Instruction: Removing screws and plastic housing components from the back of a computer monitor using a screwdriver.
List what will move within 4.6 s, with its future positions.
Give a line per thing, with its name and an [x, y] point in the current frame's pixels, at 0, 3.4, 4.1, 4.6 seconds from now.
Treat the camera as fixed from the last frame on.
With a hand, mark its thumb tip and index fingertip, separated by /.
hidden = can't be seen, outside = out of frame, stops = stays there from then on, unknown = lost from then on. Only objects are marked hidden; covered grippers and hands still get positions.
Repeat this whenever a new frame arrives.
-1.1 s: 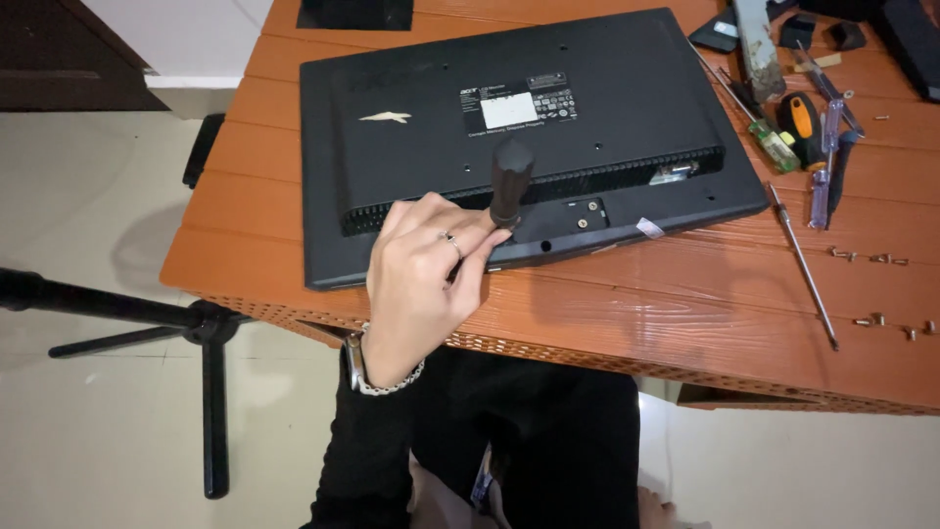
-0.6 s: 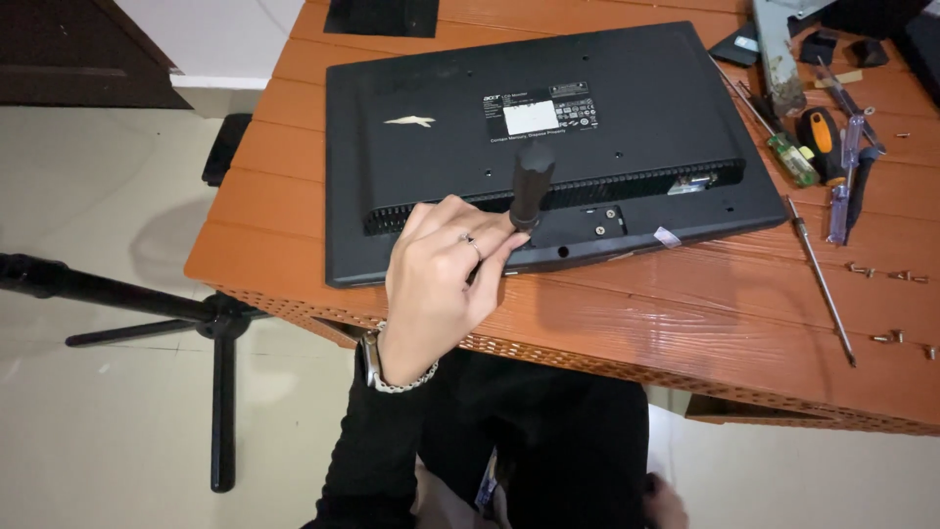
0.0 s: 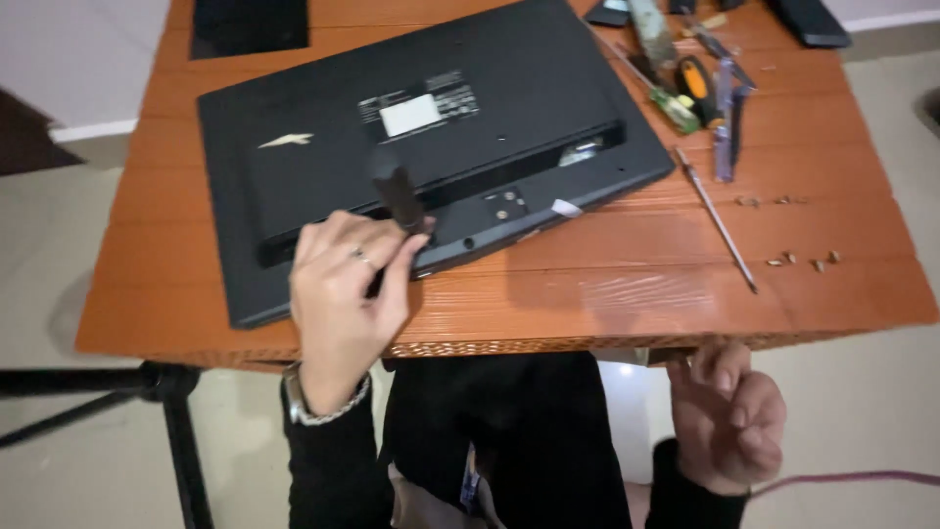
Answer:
black-handled screwdriver: [399, 197] [400, 214] [396, 215] [405, 215]

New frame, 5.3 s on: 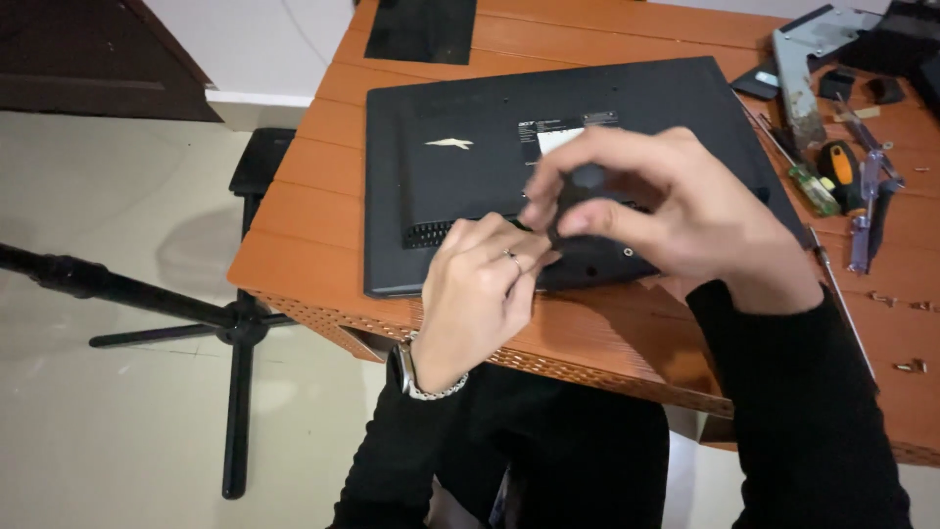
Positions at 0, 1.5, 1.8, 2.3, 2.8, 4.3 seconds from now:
black-handled screwdriver: [574, 206] hidden outside [892, 147] [836, 81] [769, 228]
left hand: [529, 253]/[548, 250] [567, 245]/[570, 223] [567, 243]/[573, 224] [528, 230]/[555, 208] [498, 236]/[534, 207] [525, 233]/[526, 235]

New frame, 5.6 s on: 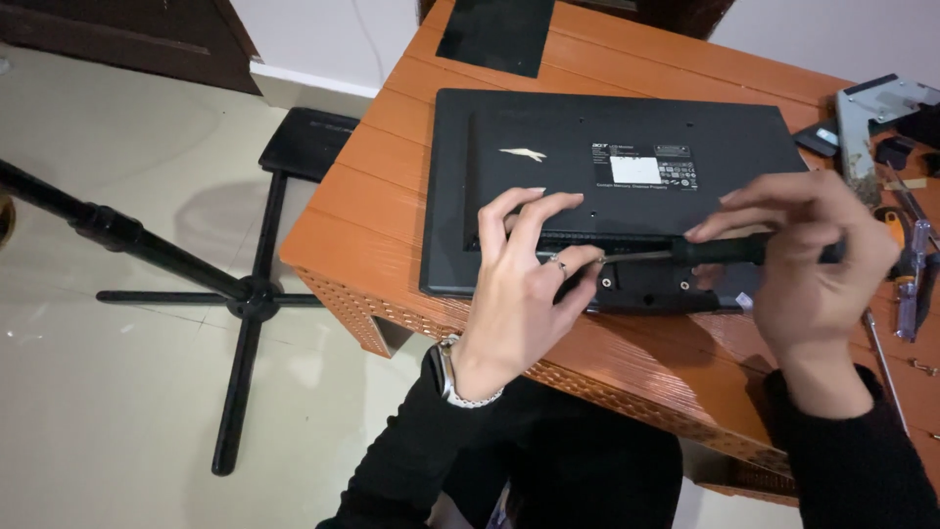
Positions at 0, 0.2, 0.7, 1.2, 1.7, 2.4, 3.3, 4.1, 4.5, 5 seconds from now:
black-handled screwdriver: [723, 251] [708, 249] [713, 249] [691, 271] [679, 229] [660, 199] [640, 203] [626, 203] [628, 208] [633, 206]
left hand: [592, 260]/[593, 257] [601, 267]/[590, 266] [582, 288]/[586, 266] [585, 288]/[587, 258] [589, 282]/[586, 257] [584, 269]/[591, 258] [604, 247]/[608, 230] [606, 250]/[605, 240] [612, 255]/[608, 236] [614, 254]/[606, 239]
right hand: [800, 227]/[730, 201] [762, 197]/[705, 198] [688, 241]/[676, 217] [632, 292]/[649, 253] [609, 231]/[634, 218] [595, 213]/[613, 192] [608, 219]/[608, 168] [659, 197]/[638, 141] [643, 200]/[660, 165] [626, 216]/[631, 166]

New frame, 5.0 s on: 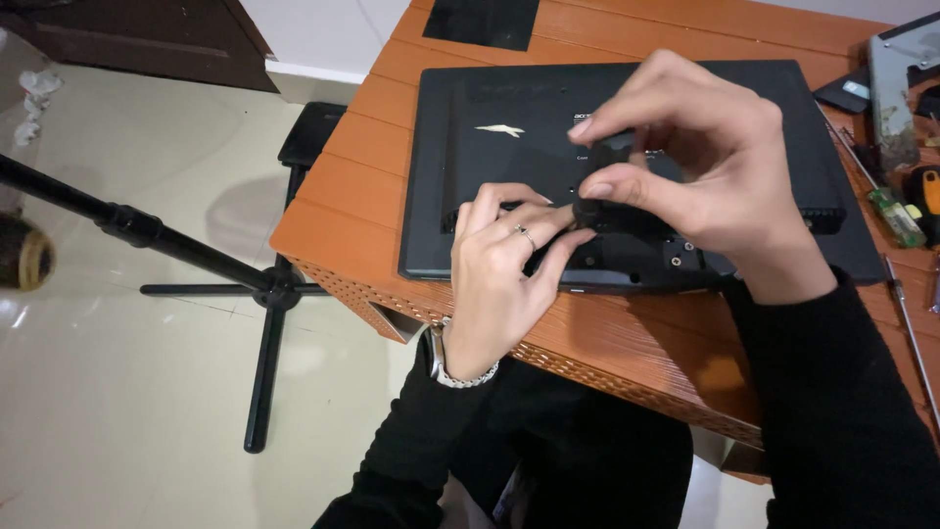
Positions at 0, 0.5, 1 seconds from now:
right hand: [583, 187]/[586, 133] [607, 167]/[590, 135] [594, 174]/[627, 119]

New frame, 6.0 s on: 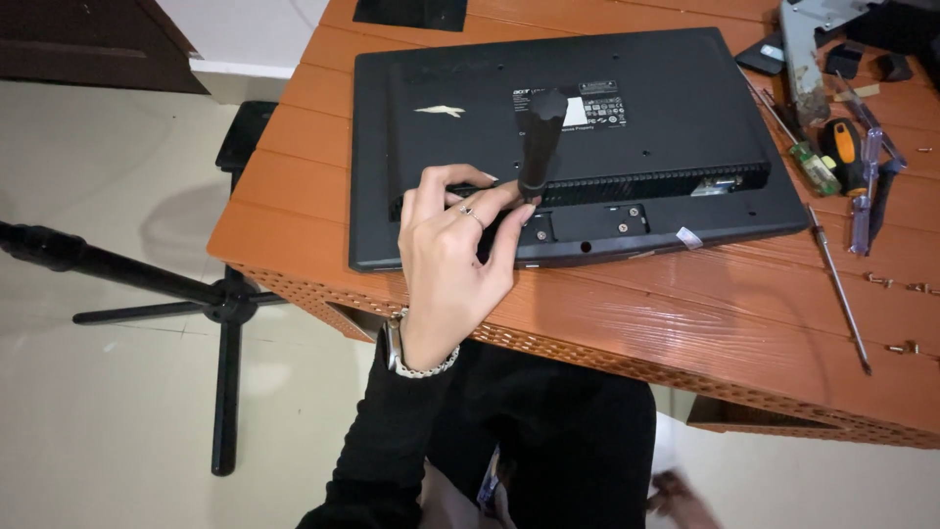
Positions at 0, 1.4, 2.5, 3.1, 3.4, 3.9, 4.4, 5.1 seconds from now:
black-handled screwdriver: [539, 150] [542, 153] [540, 152] [546, 150] [559, 147] [562, 157] [559, 148] [537, 153]
left hand: [524, 201]/[526, 186] [516, 195]/[523, 182] [549, 210]/[519, 187] [530, 199]/[520, 188] [529, 199]/[524, 188] [539, 200]/[521, 183] [527, 199]/[528, 178] [526, 194]/[518, 188]
right hand: [679, 465]/[663, 477] [582, 135]/[548, 107] [549, 139]/[561, 113] [569, 134]/[577, 106] [580, 131]/[605, 86] [558, 153]/[594, 95] [569, 124]/[593, 87] [555, 135]/[543, 116]

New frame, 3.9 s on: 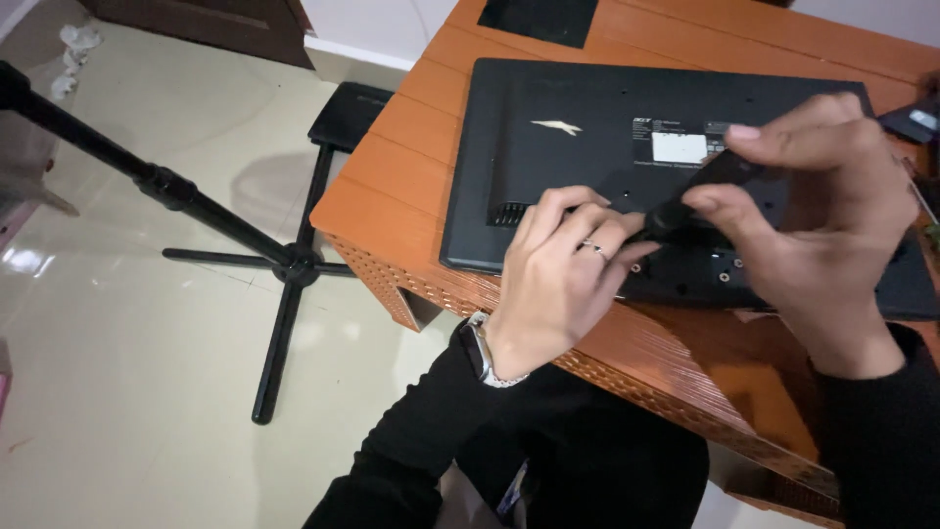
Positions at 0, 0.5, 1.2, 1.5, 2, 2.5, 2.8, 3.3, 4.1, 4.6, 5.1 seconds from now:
black-handled screwdriver: [690, 200] [689, 191] [669, 193] [665, 202] [686, 180] [674, 192] [683, 192] [673, 192] [681, 186] outside outside
left hand: [652, 238]/[637, 217] [637, 234]/[644, 214] [640, 230]/[633, 223] [639, 233]/[632, 217] [638, 231]/[639, 211] [650, 237]/[642, 216] [644, 233]/[637, 217] [633, 227]/[637, 216] [650, 239]/[638, 223] [682, 266]/[689, 241] [684, 293]/[683, 273]
right hand: [688, 195]/[745, 144] [709, 169]/[749, 137] [701, 181]/[694, 159] [662, 195]/[681, 175] [643, 172]/[713, 128] [658, 179]/[679, 146] [654, 174]/[705, 132] [686, 186]/[695, 144] [698, 172]/[715, 139] outside outside

